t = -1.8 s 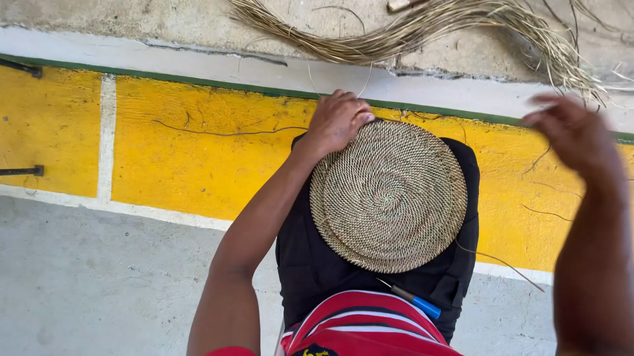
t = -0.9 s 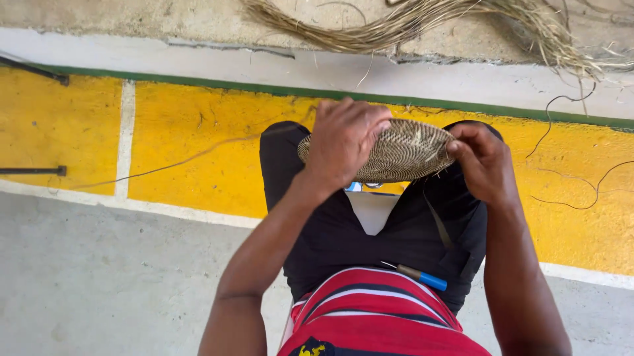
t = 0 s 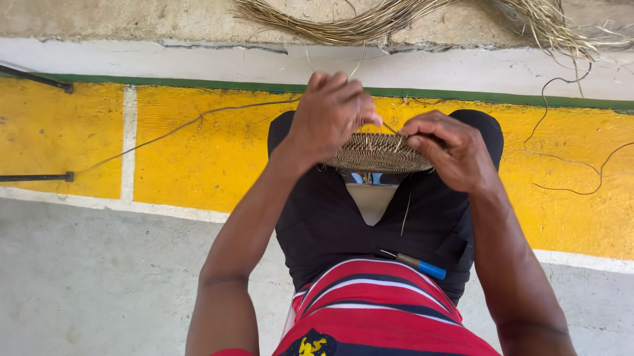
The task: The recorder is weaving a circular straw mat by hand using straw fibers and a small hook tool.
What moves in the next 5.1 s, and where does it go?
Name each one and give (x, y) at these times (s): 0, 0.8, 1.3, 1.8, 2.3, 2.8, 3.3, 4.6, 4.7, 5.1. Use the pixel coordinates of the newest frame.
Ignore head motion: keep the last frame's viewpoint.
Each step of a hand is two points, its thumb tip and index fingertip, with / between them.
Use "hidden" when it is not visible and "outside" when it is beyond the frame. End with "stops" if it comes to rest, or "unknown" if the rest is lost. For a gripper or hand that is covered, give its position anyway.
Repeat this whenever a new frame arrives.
round woven straw mat: (378, 153) (375, 153) (368, 146) (366, 141) (375, 145) (384, 146) stops
long pale straw strand: hidden hidden hidden hidden (435, 77) (492, 160) (454, 159) (454, 113) (455, 100) (455, 105)
left hand: (380, 124)/(368, 112) (395, 140)/(391, 126) (385, 130)/(379, 123) (389, 113)/(385, 91) outside/(351, 4) (395, 109)/(376, 109) (394, 119)/(393, 115) (400, 119)/(397, 109) (399, 117)/(396, 110) (403, 124)/(391, 116)
right hand: (411, 142)/(408, 130) (430, 95)/(417, 86) outside outside (549, 158)/(528, 151) (462, 151)/(473, 151) (419, 137)/(428, 136) (412, 124)/(417, 118) (411, 125)/(417, 119) (424, 119)/(423, 108)

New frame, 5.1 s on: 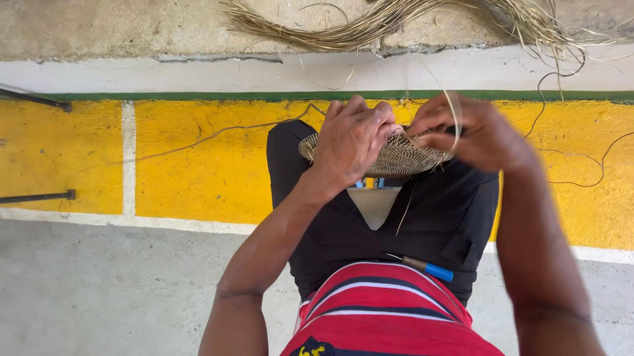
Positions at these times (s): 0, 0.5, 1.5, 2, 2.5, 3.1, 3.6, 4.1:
long pale straw strand: (453, 111) (419, 189) (437, 194) (433, 193) (489, 66) (515, 97) (516, 109) (477, 94)
left hand: (401, 131)/(390, 124) (401, 140)/(389, 130) (405, 132)/(394, 121) (403, 134)/(404, 113) (401, 136)/(403, 113) (393, 128)/(406, 106) (392, 130)/(405, 109) (395, 130)/(400, 117)
right hand: (423, 125)/(421, 115) (409, 110)/(403, 102) (450, 25)/(450, 22) (450, 113)/(467, 92) (409, 144)/(417, 138) (407, 134)/(412, 127) (409, 130)/(415, 124) (403, 52)/(404, 70)

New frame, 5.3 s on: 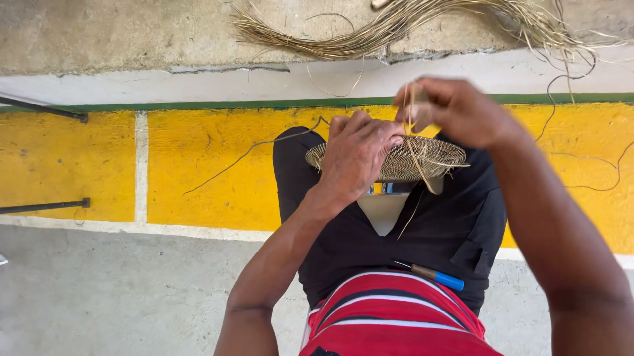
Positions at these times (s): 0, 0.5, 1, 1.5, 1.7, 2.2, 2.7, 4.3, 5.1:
long pale straw strand: (424, 173) (424, 128) (423, 90) (428, 88) (543, 63) (533, 109) (426, 204) (389, 73) (420, 83)
left hand: (402, 144)/(401, 133) (401, 146)/(405, 137) (395, 140)/(406, 121) (394, 136)/(409, 116) (392, 135)/(409, 115) (389, 137)/(410, 116) (390, 138)/(413, 125) (392, 125)/(394, 122) (388, 127)/(408, 108)

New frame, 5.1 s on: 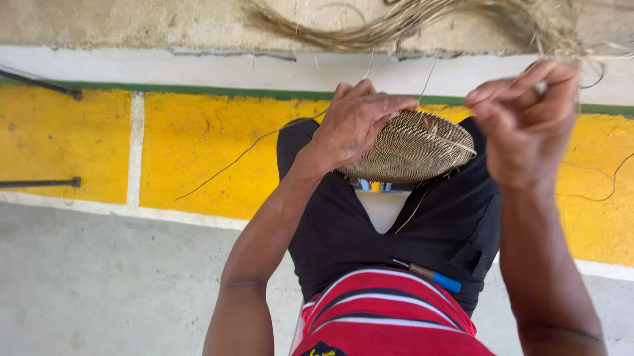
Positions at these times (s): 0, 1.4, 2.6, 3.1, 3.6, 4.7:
long pale straw strand: (431, 71) (440, 193) (422, 144) (417, 75) hidden (531, 39)
left hand: (394, 117)/(416, 98) (394, 123)/(417, 111) (404, 118)/(418, 107) (404, 121)/(418, 110) (396, 110)/(401, 104) (400, 112)/(412, 99)
right hand: (499, 94)/(534, 70) (412, 106)/(401, 106) (402, 70)/(392, 71) outside unknown

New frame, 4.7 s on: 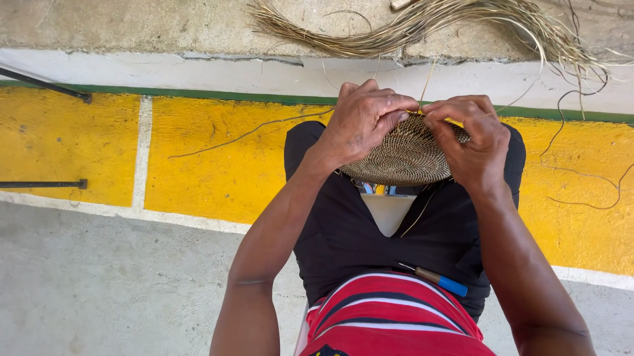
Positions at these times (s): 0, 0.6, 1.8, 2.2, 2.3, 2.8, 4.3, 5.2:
round woven straw mat: (398, 149) (401, 153) (403, 144) (404, 147) (404, 151) (394, 147) (395, 166) (402, 178)
long pale straw strand: (535, 49) (425, 204) hidden (423, 80) (421, 57) (498, 58) (475, 137) (502, 185)
left hand: (405, 118)/(417, 106) (397, 132)/(415, 124) (398, 123)/(407, 117) (395, 119)/(406, 111) (393, 117)/(408, 110) (396, 116)/(410, 108) (394, 165)/(377, 156) (398, 185)/(396, 174)
right hand: (426, 121)/(431, 116) (413, 116)/(403, 105) unknown

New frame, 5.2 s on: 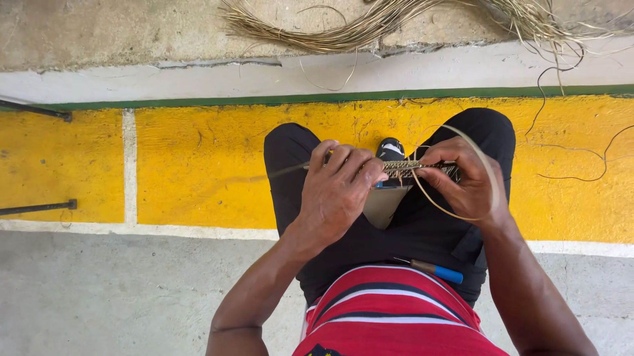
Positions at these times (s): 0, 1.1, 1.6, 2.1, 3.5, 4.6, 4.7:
round woven straw mat: (386, 170) (376, 146) (381, 135) (376, 140) (373, 138) (378, 133) (377, 127)
long pale straw strand: (487, 168) (465, 92) (462, 79) (457, 64) (437, 64) hidden hidden
left hand: (382, 178)/(378, 168) (400, 120)/(394, 107) (403, 117)/(399, 109) (389, 111)/(407, 98) (393, 106)/(412, 91) (388, 99)/(408, 89) (387, 102)/(408, 87)
right hand: (420, 173)/(430, 160) (426, 72)/(417, 69) unknown

